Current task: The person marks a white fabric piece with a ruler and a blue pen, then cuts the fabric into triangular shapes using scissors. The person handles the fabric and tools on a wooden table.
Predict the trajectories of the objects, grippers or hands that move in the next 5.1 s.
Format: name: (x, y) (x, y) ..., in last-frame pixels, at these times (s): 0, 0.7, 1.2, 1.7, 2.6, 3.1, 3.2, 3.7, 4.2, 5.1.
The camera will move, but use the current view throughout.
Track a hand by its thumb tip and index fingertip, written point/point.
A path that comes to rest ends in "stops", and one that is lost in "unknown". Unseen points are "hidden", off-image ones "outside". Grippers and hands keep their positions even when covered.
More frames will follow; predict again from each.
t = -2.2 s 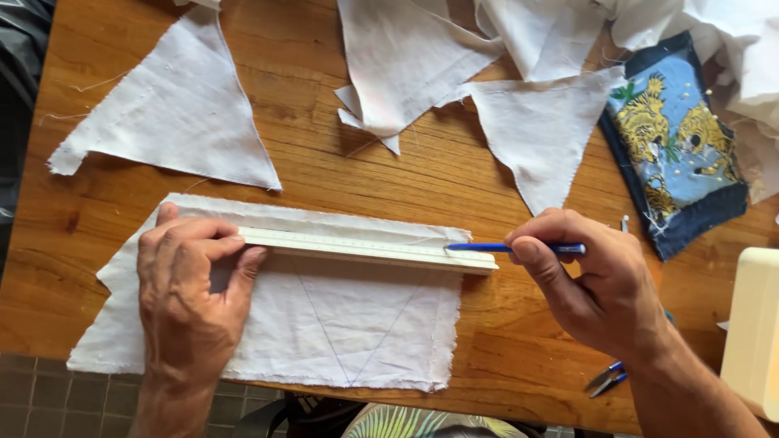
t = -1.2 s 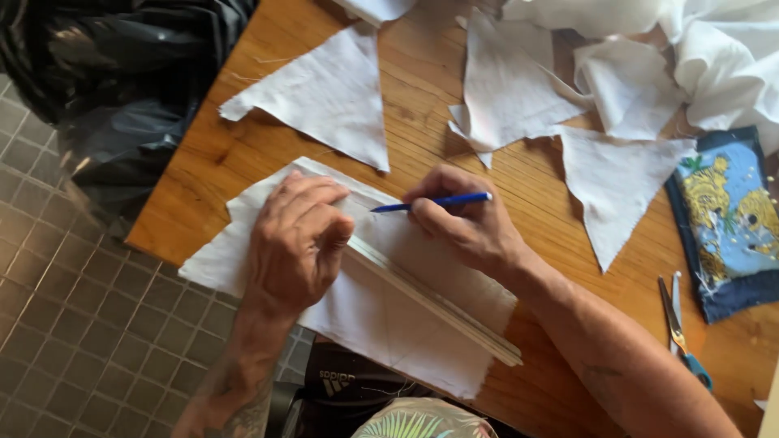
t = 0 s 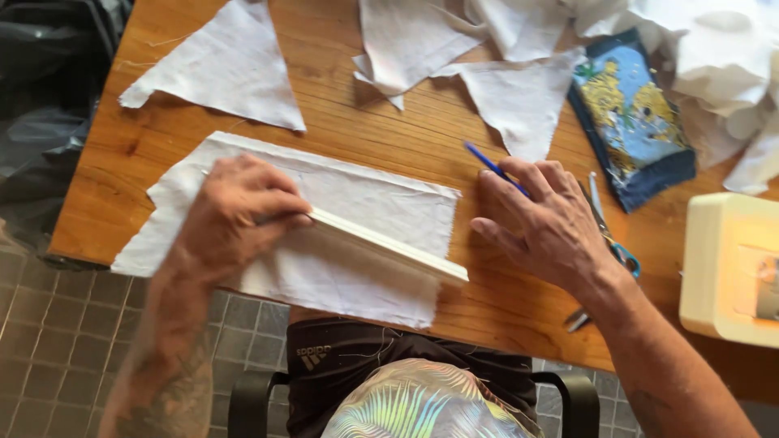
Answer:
white triangular ruler: (341, 226) (403, 66) (426, 90) stops
blue pen: (502, 174) (516, 199) stops
teal-handled scissors: (606, 231) (594, 235) (605, 224) (570, 333) (481, 386) (466, 382) (467, 385) (461, 375) (472, 386) (498, 401)
white fabric piece with pen markings: (329, 249) (329, 249) (352, 235) (422, 258) (402, 245) (401, 251) (402, 254) (400, 255) (403, 254) (425, 260)
left hand: (311, 225)/(310, 211) (324, 68)/(318, 51) (454, 301)/(450, 215) (473, 333)/(441, 297) (318, 313)/(325, 300) (388, 327)/(370, 301) (381, 318)/(373, 305) (389, 332)/(381, 337) (410, 315)/(418, 315) (435, 323)/(432, 330)
right hand: (476, 226)/(484, 173) (610, 266)/(611, 244) (609, 259)/(622, 208) (570, 355)/(565, 308) (503, 435)/(475, 391) (491, 427)/(461, 390) (495, 426)/(461, 395) (487, 423)/(448, 379) (505, 429)/(469, 394) outside/(496, 417)

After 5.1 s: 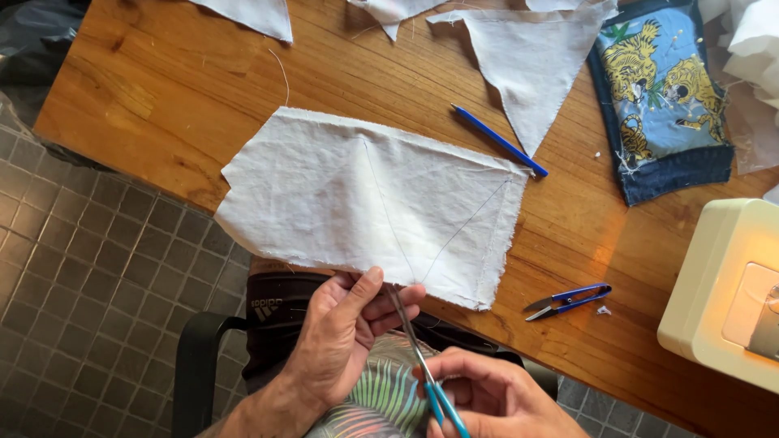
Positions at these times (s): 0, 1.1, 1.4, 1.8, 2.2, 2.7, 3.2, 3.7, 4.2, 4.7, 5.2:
teal-handled scissors: (424, 365) (397, 335) (392, 325) (388, 309) (377, 290) (364, 255) (355, 222) (345, 187) (337, 148) (475, 200) (424, 129)
white fabric piece with pen markings: (380, 204) (367, 224) (366, 226) (368, 226) (358, 224) (357, 221) (374, 210) (366, 233) (364, 242) (408, 245) (375, 199)
large curled white fabric offcut: hidden hidden hidden hidden hidden hidden hidden hidden hidden (296, 195) (226, 80)
left hand: (379, 273)/(376, 281) (381, 296)/(406, 307) (378, 301)/(412, 305) (387, 306)/(409, 310) (382, 311)/(405, 311) (376, 312)/(399, 316) (381, 317)/(389, 278) (373, 305)/(395, 281) (367, 305)/(393, 295) (261, 208)/(264, 202) (174, 19)/(168, 31)
right hand: (440, 425)/(416, 379) (401, 382)/(392, 336) (397, 373)/(388, 328) (393, 349)/(381, 314) (384, 330)/(373, 296) (373, 293)/(363, 270) (358, 255)/(353, 233) (348, 218)/(341, 201) (337, 186)/(333, 162) (458, 235)/(469, 197) (420, 176)/(419, 126)

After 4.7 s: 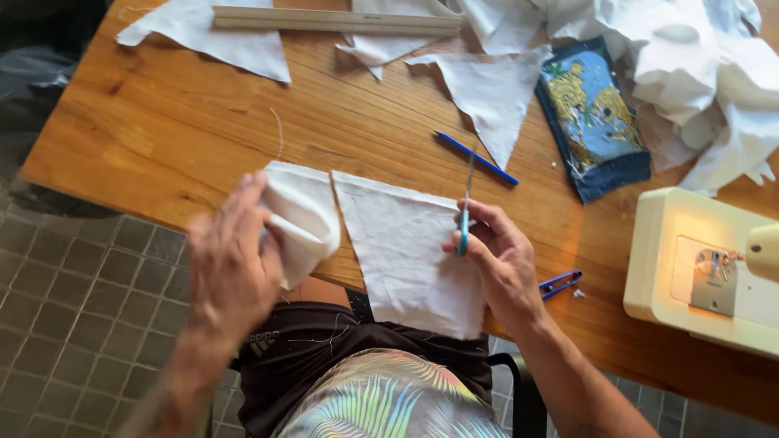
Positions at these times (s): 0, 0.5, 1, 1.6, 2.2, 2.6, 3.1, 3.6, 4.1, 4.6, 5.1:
teal-handled scissors: (466, 207) (424, 148) (448, 335) (445, 357) (458, 370) (451, 360) (440, 357) (435, 357) (441, 376) (443, 396) (439, 377)
white fabric piece with pen markings: (411, 253) (383, 212) (396, 211) (366, 244) (380, 247) (369, 253) (383, 237) (370, 249) (371, 252) (379, 257) (387, 270)
large curled white fabric offcut: (298, 219) (221, 119) (210, 118) stops
left hand: (270, 233)/(273, 227) (178, 65)/(171, 76) (353, 191)/(331, 182) (297, 298)/(310, 288) (433, 268)/(445, 247) (435, 272)/(439, 263) (470, 316)/(421, 319) (405, 328)/(409, 345) (421, 314)/(432, 310) (422, 320)/(424, 321) (428, 339)/(436, 316)
right hand: (457, 237)/(459, 206) (426, 187)/(417, 147) (451, 375)/(438, 335) (459, 402)/(436, 361) (471, 414)/(449, 373) (453, 404)/(445, 360) (442, 395)/(436, 350) (437, 400)/(424, 355) (445, 420)/(429, 373) outside/(433, 398) (441, 424)/(429, 373)

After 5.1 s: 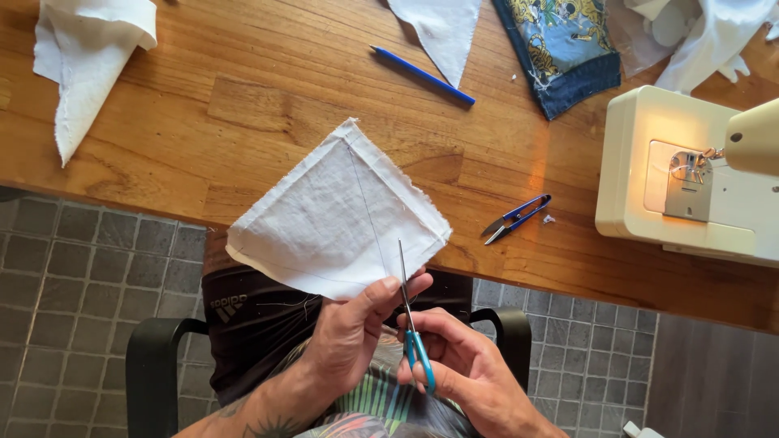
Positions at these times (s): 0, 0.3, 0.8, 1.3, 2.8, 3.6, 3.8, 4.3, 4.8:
teal-handled scissors: (409, 322) (408, 327) (406, 322) (417, 328) (422, 288) (426, 271) (430, 262) (433, 241) (442, 239)
white fabric piece with pen markings: (341, 217) (337, 217) (339, 216) (348, 214) (374, 221) (374, 222) (382, 216) (385, 213) (394, 211)
left hand: (393, 285)/(402, 260) (390, 280)/(396, 256) (391, 284)/(401, 256) (392, 282)/(393, 294) (406, 302)/(429, 263) (401, 308)/(422, 278) (402, 304)/(435, 268) (407, 310)/(428, 298) (371, 321)/(352, 319)
right hand: (414, 370)/(399, 320) (410, 372)/(397, 326) (410, 367)/(396, 321) (421, 378)/(404, 331) (432, 331)/(409, 293) (434, 315)/(420, 277) (436, 306)/(421, 268) (440, 280)/(425, 247) (452, 284)/(433, 241)

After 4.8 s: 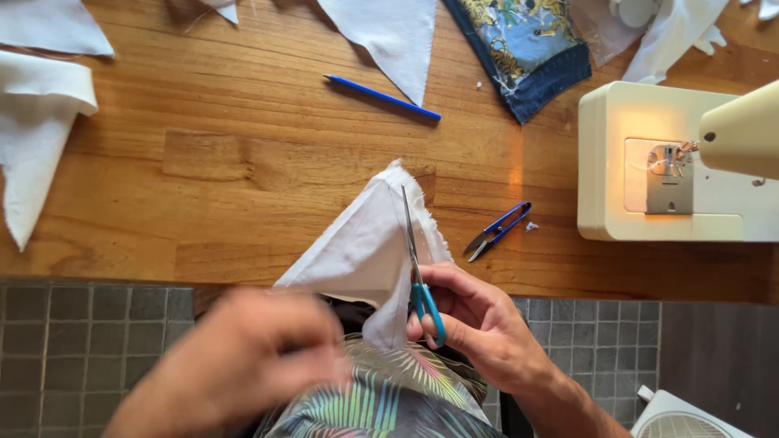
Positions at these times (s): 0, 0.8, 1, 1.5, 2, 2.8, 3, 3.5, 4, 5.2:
teal-handled scissors: (417, 275) (429, 279) (427, 275) (432, 260) (425, 234) (433, 257) (428, 264) (462, 302) (463, 296) (469, 310)
white fabric piece with pen markings: (365, 253) (368, 238) (370, 235) (376, 232) (369, 223) (347, 210) (341, 210) (298, 293) (309, 299) (365, 287)
left hand: (352, 376)/(333, 375) (409, 220)/(390, 236) (407, 226)/(378, 240) (416, 226)/(360, 231) (404, 194)/(384, 212) (368, 187)/(377, 176) (359, 186)/(321, 171) (352, 296)/(398, 271) (343, 341)/(431, 276) (379, 363)/(433, 285)
right hand: (430, 324)/(410, 275) (442, 334)/(415, 277) (444, 334)/(413, 275) (446, 314)/(416, 256) (434, 293)/(414, 234) (453, 315)/(419, 248) (450, 327)/(413, 258) (519, 346)/(452, 302) (535, 325)/(453, 299) (539, 335)/(461, 317)

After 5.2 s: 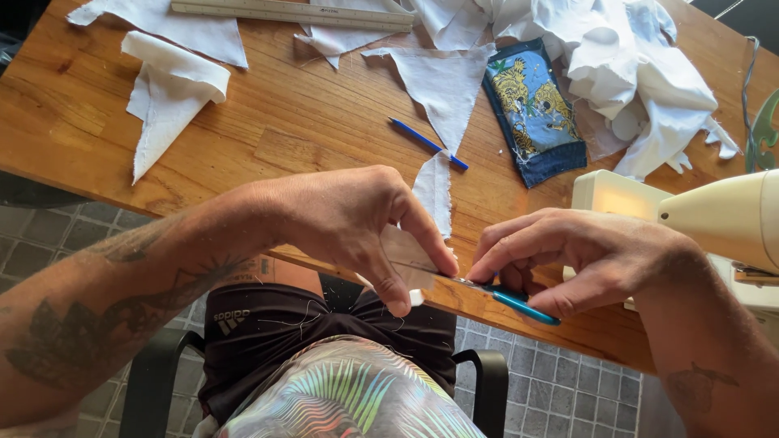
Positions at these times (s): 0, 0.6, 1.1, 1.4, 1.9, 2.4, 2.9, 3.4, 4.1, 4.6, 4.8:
teal-handled scissors: (478, 286) (512, 300) (515, 297) (502, 295) (494, 281) (505, 272) (444, 350) (412, 358) (380, 357) stops
white fabric piece with pen markings: (402, 262) (404, 263) (400, 266) (404, 270) (398, 267) (377, 255) (333, 156) (351, 195) stops
left hand: (404, 314)/(449, 276) (422, 306)/(447, 275) (416, 293)/(438, 263) (409, 301)/(448, 278) (412, 291)/(446, 266) (393, 231)/(404, 201) (403, 251)/(417, 262) (375, 283)/(367, 270) (376, 266)/(360, 274) (363, 278)/(355, 281) (366, 276)/(355, 283)
right hand: (527, 305)/(470, 294) (573, 328)/(510, 309) (565, 324)/(511, 308) (554, 316)/(498, 302) (541, 311)/(489, 292) (553, 296)/(495, 276) (479, 382)/(437, 355) (420, 402)/(404, 363) (380, 405)/(371, 361) stops

